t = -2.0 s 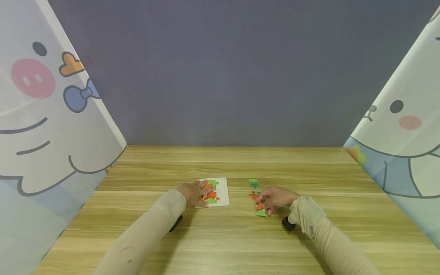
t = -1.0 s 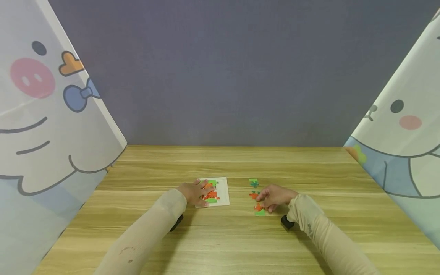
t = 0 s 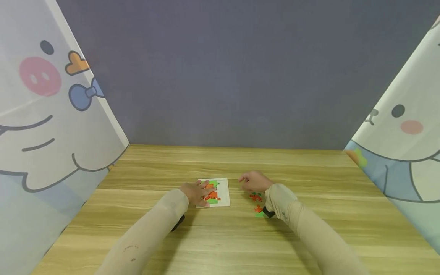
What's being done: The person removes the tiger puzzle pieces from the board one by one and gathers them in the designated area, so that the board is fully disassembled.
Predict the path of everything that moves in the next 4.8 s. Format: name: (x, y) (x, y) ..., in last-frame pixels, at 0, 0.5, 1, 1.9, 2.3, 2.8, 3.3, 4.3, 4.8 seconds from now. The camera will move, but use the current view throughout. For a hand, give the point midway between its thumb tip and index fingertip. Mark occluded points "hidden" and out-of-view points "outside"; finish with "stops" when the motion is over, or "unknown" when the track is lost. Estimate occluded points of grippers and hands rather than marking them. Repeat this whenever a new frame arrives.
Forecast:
green-topped orange edge puzzle piece: (214, 183) (214, 183) (214, 183) (214, 183) (213, 184) (213, 183) (213, 181) (229, 182) (245, 180)
right hand: (240, 188) (228, 186) (220, 187) (217, 189) (217, 189) (215, 187) (214, 182) (232, 180) (250, 178)

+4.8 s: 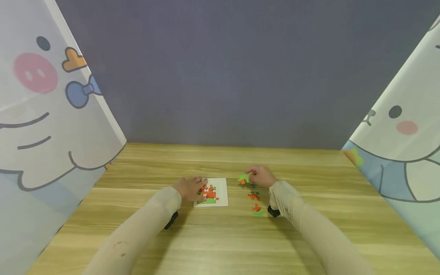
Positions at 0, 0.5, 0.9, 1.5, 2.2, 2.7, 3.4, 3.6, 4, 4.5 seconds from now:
green-topped orange edge puzzle piece: (243, 179) (255, 179) (262, 178) (267, 178) (271, 178) (271, 181) stops
right hand: (249, 178) (262, 178) (268, 177) (275, 176) (278, 178) (280, 180) (280, 182) (279, 183) (266, 180) (243, 179)

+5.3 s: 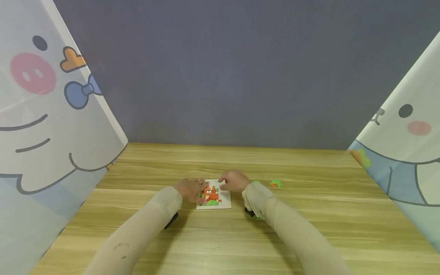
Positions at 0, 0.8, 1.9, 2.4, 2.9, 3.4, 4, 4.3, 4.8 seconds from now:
orange tiger face puzzle piece: (214, 193) (214, 193) (213, 190) (215, 190) (221, 191) (225, 190) (232, 189) (238, 190) (246, 193)
right hand: (218, 189) (212, 195) (211, 191) (213, 189) (218, 188) (221, 187) (231, 184) (236, 185) (247, 188)

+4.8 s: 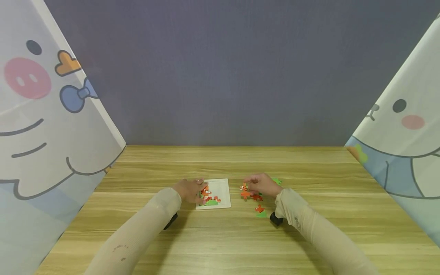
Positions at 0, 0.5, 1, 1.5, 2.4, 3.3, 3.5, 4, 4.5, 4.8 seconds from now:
orange tiger face puzzle piece: (245, 192) (251, 194) (257, 195) (267, 194) (277, 195) stops
right hand: (245, 187) (252, 190) (258, 191) (268, 190) (278, 192) (281, 194) (281, 193) (281, 190) (268, 186) (260, 185)

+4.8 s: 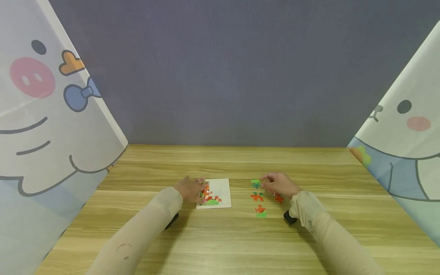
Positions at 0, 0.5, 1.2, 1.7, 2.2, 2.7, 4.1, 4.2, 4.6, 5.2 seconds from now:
green-bottomed orange edge puzzle piece: (213, 201) (213, 201) (213, 201) (213, 201) (213, 201) (213, 201) (212, 199) (212, 200) (214, 198) (223, 195)
right hand: (261, 185) (251, 189) (237, 192) (224, 197) (215, 202) (215, 208) (213, 203) (213, 203) (214, 201) (223, 197)

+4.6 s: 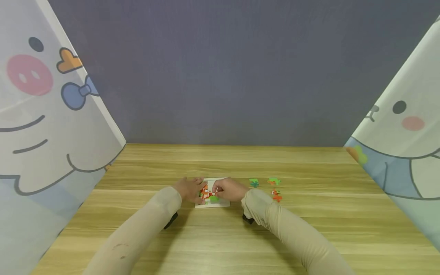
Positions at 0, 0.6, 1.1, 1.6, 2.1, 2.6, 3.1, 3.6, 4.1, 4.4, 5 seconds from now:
green-bottomed orange edge puzzle piece: (213, 197) (222, 194) (231, 192) (240, 193) (255, 193) (267, 197) (278, 201) (280, 205) (282, 210) stops
left hand: (204, 196) (203, 197) (199, 203) (197, 207) (197, 210) (196, 211) (201, 213) unknown
right hand: (213, 200) (222, 196) (232, 194) (243, 194) (257, 194) (270, 197) (282, 203) (284, 207) (287, 212) stops

